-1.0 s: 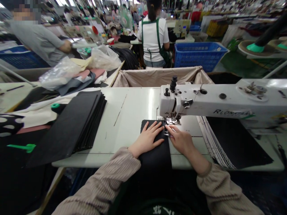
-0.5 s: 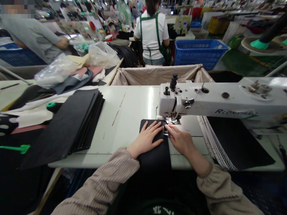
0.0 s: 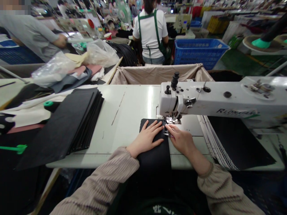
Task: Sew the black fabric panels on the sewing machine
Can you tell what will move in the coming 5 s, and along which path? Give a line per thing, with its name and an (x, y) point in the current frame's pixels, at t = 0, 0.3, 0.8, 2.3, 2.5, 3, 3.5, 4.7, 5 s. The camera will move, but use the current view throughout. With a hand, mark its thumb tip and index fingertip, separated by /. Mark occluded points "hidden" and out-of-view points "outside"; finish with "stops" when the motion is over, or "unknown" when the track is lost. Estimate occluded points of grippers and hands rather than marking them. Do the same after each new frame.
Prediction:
black fabric panel: (155, 152) (155, 152) (155, 151) (154, 121) (154, 117) (153, 111) (152, 106) stops
left hand: (163, 140)/(165, 127) (163, 140)/(166, 127) (162, 138)/(166, 129) (160, 136)/(165, 130) (160, 136)/(165, 130) (160, 135)/(165, 129) (161, 132)/(164, 124) (162, 130)/(163, 120) (162, 130)/(163, 120)

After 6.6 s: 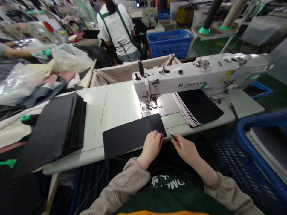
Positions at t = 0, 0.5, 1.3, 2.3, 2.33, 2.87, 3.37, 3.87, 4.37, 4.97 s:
black fabric panel: (134, 135) (135, 135) (135, 135) (131, 146) (132, 150) (134, 157) outside (44, 130) (46, 128) (46, 128)
metal thread snips: (174, 139) (170, 139) (170, 137) (178, 128) (178, 127) (178, 122) (175, 122) (169, 114) (164, 106) (163, 102)
left hand: (163, 138)/(163, 139) (163, 138)/(162, 139) (162, 136)/(161, 138) (94, 157)/(97, 151) (91, 157)/(94, 151) (83, 156)/(91, 147) outside (70, 151)/(69, 140) (69, 146)/(64, 139) (120, 152)/(120, 144)
right hand: (173, 140)/(174, 140) (171, 142)/(173, 143) (171, 138)/(172, 141) (169, 131)/(169, 129) (170, 130)/(170, 128) (169, 128)/(170, 127) (170, 126)/(167, 123) unknown

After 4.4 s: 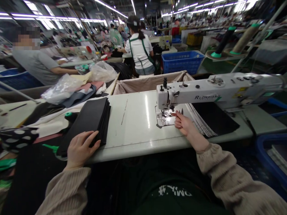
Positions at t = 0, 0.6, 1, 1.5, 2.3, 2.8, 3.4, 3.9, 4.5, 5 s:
black fabric panel: (214, 117) (214, 117) (214, 117) (214, 117) (212, 122) (153, 155) (155, 144) (159, 140) stops
metal thread snips: (181, 113) (180, 110) (180, 110) (186, 114) (225, 168) (165, 124) stops
left hand: (99, 141)/(97, 133) (139, 152)/(140, 144) (152, 147)/(154, 142) (150, 149)/(152, 143) (176, 128)/(178, 127) (144, 138)/(143, 125) (161, 132)/(162, 122) (165, 130)/(164, 119) stops
right hand: (176, 111)/(173, 115) (174, 109)/(173, 113) (174, 109)/(172, 112) (181, 116)/(179, 118) (215, 157)/(206, 150) (164, 127)/(160, 121) (169, 124)/(166, 119) stops

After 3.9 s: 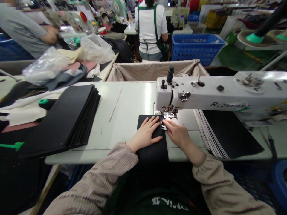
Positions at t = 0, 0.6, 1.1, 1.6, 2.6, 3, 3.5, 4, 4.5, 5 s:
black fabric panel: (153, 148) (153, 147) (152, 146) (151, 142) (151, 119) (150, 113) (149, 106) (149, 100) stops
left hand: (162, 138)/(163, 123) (161, 138)/(162, 123) (161, 136)/(163, 122) (159, 134)/(163, 125) (158, 133)/(162, 125) (157, 131)/(161, 124) (157, 129)/(161, 123) (158, 126)/(159, 117) stops

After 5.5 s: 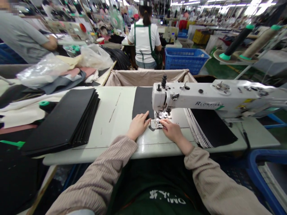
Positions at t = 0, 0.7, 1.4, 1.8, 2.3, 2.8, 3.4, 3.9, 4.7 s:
black fabric panel: (143, 103) (134, 139) (142, 145) (143, 145) (140, 144) (133, 149) (135, 156) (41, 77) (64, 117)
metal thread snips: (161, 126) (177, 130) (184, 160) (176, 159) (177, 153) (178, 141) (176, 137) (184, 130) (177, 117)
left hand: (150, 120)/(149, 113) (124, 155)/(123, 157) (173, 156)/(174, 156) (173, 157)/(172, 159) (113, 161)/(117, 154) (95, 152)/(98, 147) (91, 144)/(98, 142) outside (81, 146)/(78, 134)
right hand: (164, 128)/(159, 121) (175, 128)/(171, 125) (184, 162)/(183, 163) (177, 160)/(179, 164) (174, 154)/(171, 150) (168, 144)/(168, 141) (169, 143)/(170, 144) (179, 131)/(176, 135) (170, 116)/(169, 120)

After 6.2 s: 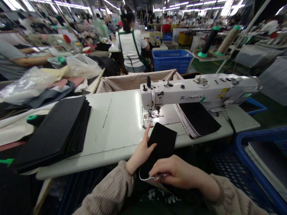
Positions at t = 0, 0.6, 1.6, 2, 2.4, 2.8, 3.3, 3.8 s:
black fabric panel: (160, 152) (137, 157) (146, 145) (146, 144) (146, 144) (146, 144) (145, 143) (143, 138)
metal thread snips: (161, 177) hidden (153, 124) stops
left hand: (156, 143)/(149, 126) (137, 141)/(137, 130) (152, 132)/(150, 119) (152, 131)/(151, 119) unknown
right hand: (158, 178)/(152, 176) (155, 126)/(149, 121) (155, 125)/(151, 119) stops

